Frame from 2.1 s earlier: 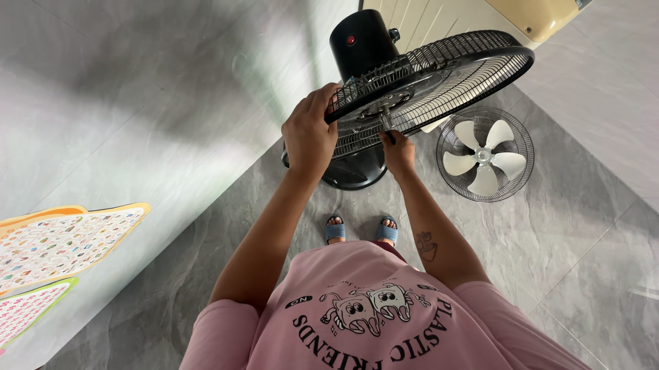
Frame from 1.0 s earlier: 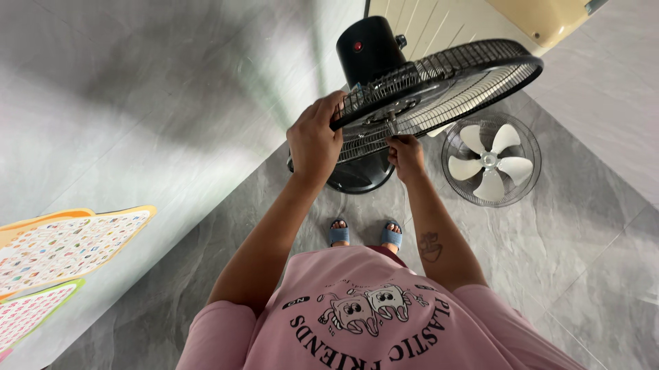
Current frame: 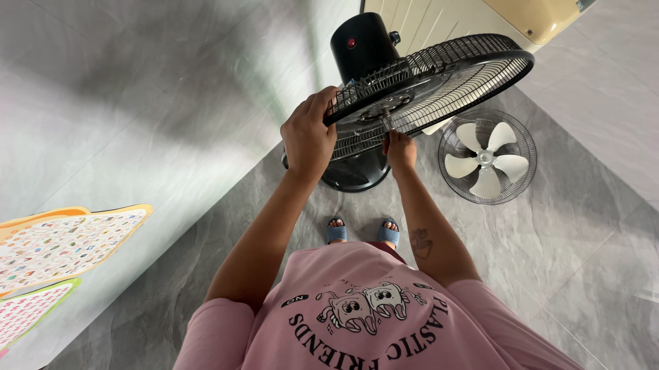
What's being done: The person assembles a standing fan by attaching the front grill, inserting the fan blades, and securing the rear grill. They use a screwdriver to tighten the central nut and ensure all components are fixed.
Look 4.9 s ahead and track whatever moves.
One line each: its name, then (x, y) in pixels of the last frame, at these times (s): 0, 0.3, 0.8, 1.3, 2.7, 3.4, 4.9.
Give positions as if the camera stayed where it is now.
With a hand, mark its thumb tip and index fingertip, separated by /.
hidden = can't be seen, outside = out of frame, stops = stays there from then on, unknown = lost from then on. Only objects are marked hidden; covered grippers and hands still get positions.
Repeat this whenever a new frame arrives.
black-handled screwdriver: (389, 134) (396, 133) (391, 132) (390, 135) (388, 123) (389, 123) (367, 140)
right hand: (393, 129)/(385, 144) (387, 132)/(392, 137) (389, 134)/(392, 140) (391, 128)/(384, 140) (387, 122)/(388, 134) (383, 121)/(378, 127) (368, 148)/(367, 133)

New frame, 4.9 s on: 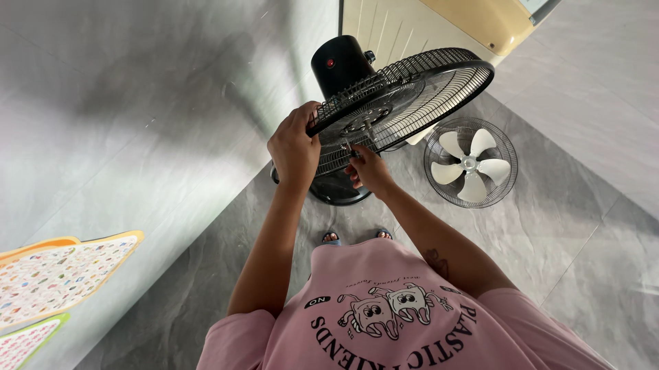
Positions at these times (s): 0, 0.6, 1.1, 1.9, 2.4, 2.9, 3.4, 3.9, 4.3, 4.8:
black-handled screwdriver: (351, 152) (351, 152) (356, 153) (350, 150) (351, 148) (353, 151) (353, 155) (360, 155) (355, 164) (355, 166)
right hand: (353, 159)/(350, 146) (349, 158)/(350, 144) (353, 152)/(353, 155) (353, 142)/(348, 151) (354, 139)/(355, 151) (356, 142)/(339, 150) (357, 152)/(346, 161) (350, 158)/(358, 154) (357, 151)/(348, 156) (352, 158)/(350, 158)

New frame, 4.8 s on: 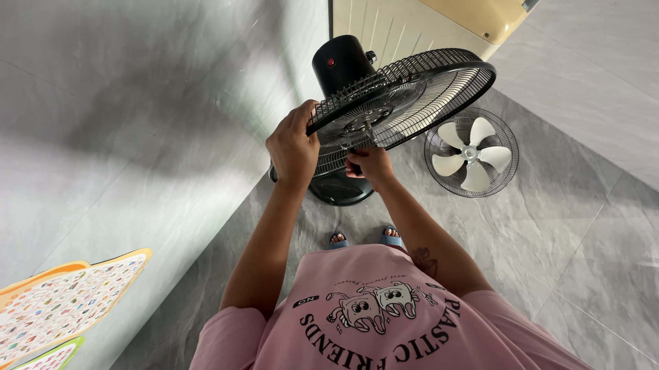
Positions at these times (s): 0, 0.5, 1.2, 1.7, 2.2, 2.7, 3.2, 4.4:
black-handled screwdriver: (354, 162) (354, 159) (357, 150) (362, 147) (354, 152) (353, 155) (354, 153) (355, 147)
right hand: (350, 155)/(348, 156) (349, 150)/(354, 158) (355, 148)/(354, 153) (359, 146)/(356, 151) (361, 142)/(352, 156) (360, 143)/(349, 156) (358, 139)/(351, 154) (350, 143)/(351, 150)

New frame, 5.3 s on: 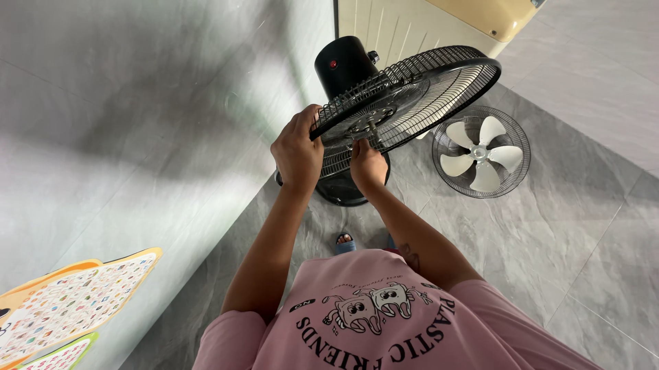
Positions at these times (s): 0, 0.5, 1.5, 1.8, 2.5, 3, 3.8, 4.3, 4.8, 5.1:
black standing fan with rear grill: (376, 100) (379, 99) (380, 109) (386, 106) (293, 131) stops
white five-blade fan propeller: (479, 153) (479, 153) (479, 153) (479, 153) (479, 153) (479, 153) (487, 153) (544, 87) (366, 175) (352, 199)
black-handled screwdriver: (357, 146) (352, 147) (357, 156) (426, 202) (557, 222) (532, 194) (501, 177) (596, 120) hidden hidden
left hand: (311, 123)/(316, 107) (314, 122)/(316, 108) (314, 131)/(318, 116) (328, 135)/(318, 112) (510, 114)/(512, 104) (478, 158)/(471, 155) (472, 162)/(460, 149) (512, 100)/(493, 95) (321, 198)/(330, 188) (321, 222)/(319, 215)
right hand: (357, 144)/(358, 151) (358, 142)/(352, 155) (358, 152)/(354, 168) (423, 204)/(420, 209) (554, 219)/(540, 226) (527, 191)/(521, 191) (497, 177)/(498, 176) (589, 114)/(588, 108) (424, 159)/(414, 157) (399, 179)/(388, 178)

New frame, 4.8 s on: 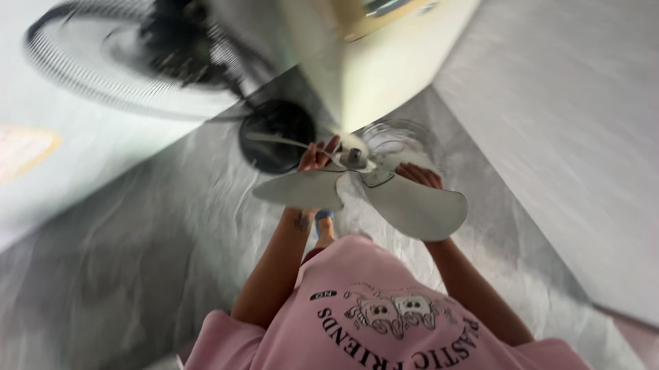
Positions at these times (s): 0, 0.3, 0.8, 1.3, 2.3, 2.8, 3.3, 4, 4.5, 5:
white five-blade fan propeller: (355, 160) (327, 170) (328, 163) (342, 146) (326, 132) (319, 124) (320, 122) (323, 120) (328, 118) (336, 106)
black-handled screwdriver: hidden hidden hidden hidden (382, 175) (377, 163) (376, 159) (381, 156) (425, 161) (482, 168)
left hand: (308, 147)/(321, 145) (291, 166)/(293, 160) (299, 158)/(302, 155) (309, 141)/(324, 139) (305, 132)/(318, 134) (302, 122)/(314, 125) (302, 121)/(315, 123) (308, 120)/(317, 121) (312, 113)/(321, 115) (319, 102)/(322, 112)
right hand: (407, 184)/(401, 176) (377, 183)/(370, 176) (377, 174)/(373, 163) (390, 165)/(385, 151) (386, 168)/(372, 149) (379, 156)/(365, 137) (378, 155)/(361, 134) (386, 153)/(368, 132) (387, 147)/(370, 128) (461, 172)/(447, 161)

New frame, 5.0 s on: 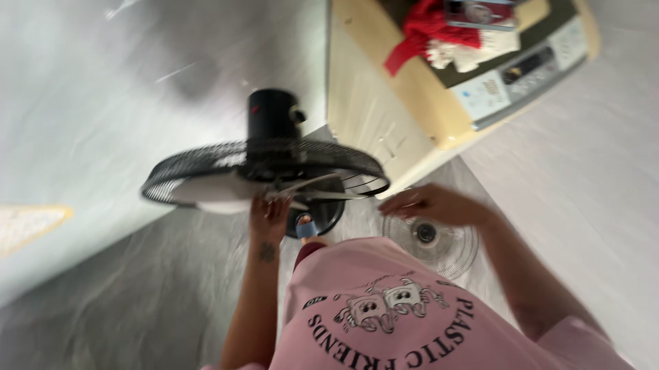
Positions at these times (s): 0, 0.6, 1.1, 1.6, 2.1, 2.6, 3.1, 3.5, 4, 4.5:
white five-blade fan propeller: (274, 193) hidden hidden (276, 203) (296, 218) (304, 226) (298, 225) (296, 224) (296, 221) (294, 217)
black-handled screwdriver: (414, 206) (483, 28) outside (368, 228) (304, 255) hidden hidden hidden hidden hidden
small metal screw: hidden hidden hidden (330, 236) (285, 242) (291, 229) hidden hidden hidden hidden
left hand: (258, 195)/(265, 202) (279, 202)/(283, 198) (287, 197)/(287, 189) (254, 205)/(263, 206) (272, 222)/(286, 222) (279, 227)/(290, 226) (278, 227)/(287, 227) (280, 226)/(287, 228) (286, 222)/(285, 221) (276, 242)/(276, 234)
right hand: (399, 217)/(383, 210) (469, 41)/(478, 40) (518, 0)/outside (338, 242)/(334, 230) (287, 249)/(289, 240) (296, 227)/(293, 220) (309, 209)/(311, 202) (330, 210)/(329, 205) (320, 214)/(323, 200) (315, 214)/(314, 205)

